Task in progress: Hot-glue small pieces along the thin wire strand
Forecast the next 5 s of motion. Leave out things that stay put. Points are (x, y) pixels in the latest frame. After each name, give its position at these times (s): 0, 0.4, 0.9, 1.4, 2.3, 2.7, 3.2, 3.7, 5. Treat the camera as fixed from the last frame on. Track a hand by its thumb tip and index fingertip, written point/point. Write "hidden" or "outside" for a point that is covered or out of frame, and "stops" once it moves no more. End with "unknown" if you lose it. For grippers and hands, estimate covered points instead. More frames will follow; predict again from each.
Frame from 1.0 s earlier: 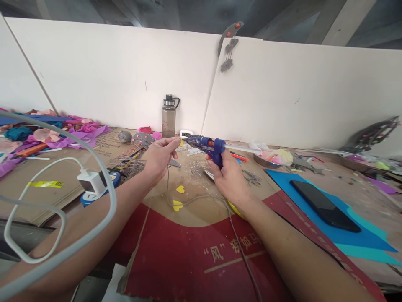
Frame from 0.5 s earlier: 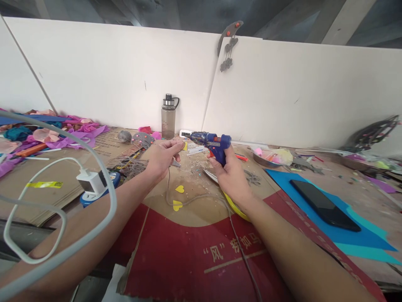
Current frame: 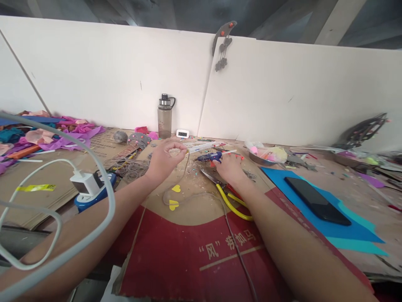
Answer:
blue hot glue gun: (211, 157) hidden hidden hidden hidden hidden hidden hidden (217, 163)
thin brown twine strand: (180, 179) (178, 180) (192, 196) (192, 197) (193, 197) (195, 197) (194, 197) (195, 197) (170, 177)
small yellow heart cutout: (187, 150) (191, 153) (196, 156) (193, 158) (193, 158) (195, 160) (193, 161) (193, 159) (176, 140)
left hand: (184, 150)/(185, 150) (187, 154)/(189, 153) (197, 160)/(196, 157) (194, 156)/(192, 157) (195, 155)/(193, 156) (195, 153)/(198, 156) (193, 159)/(192, 162) (195, 155)/(192, 158) (172, 137)/(172, 139)
right hand: (216, 160)/(219, 159) (189, 159)/(196, 153) (203, 152)/(202, 155) (201, 154)/(202, 159) (199, 155)/(197, 158) (200, 157)/(200, 159) (199, 159)/(198, 159) (199, 158)/(200, 162) (177, 188)/(176, 194)

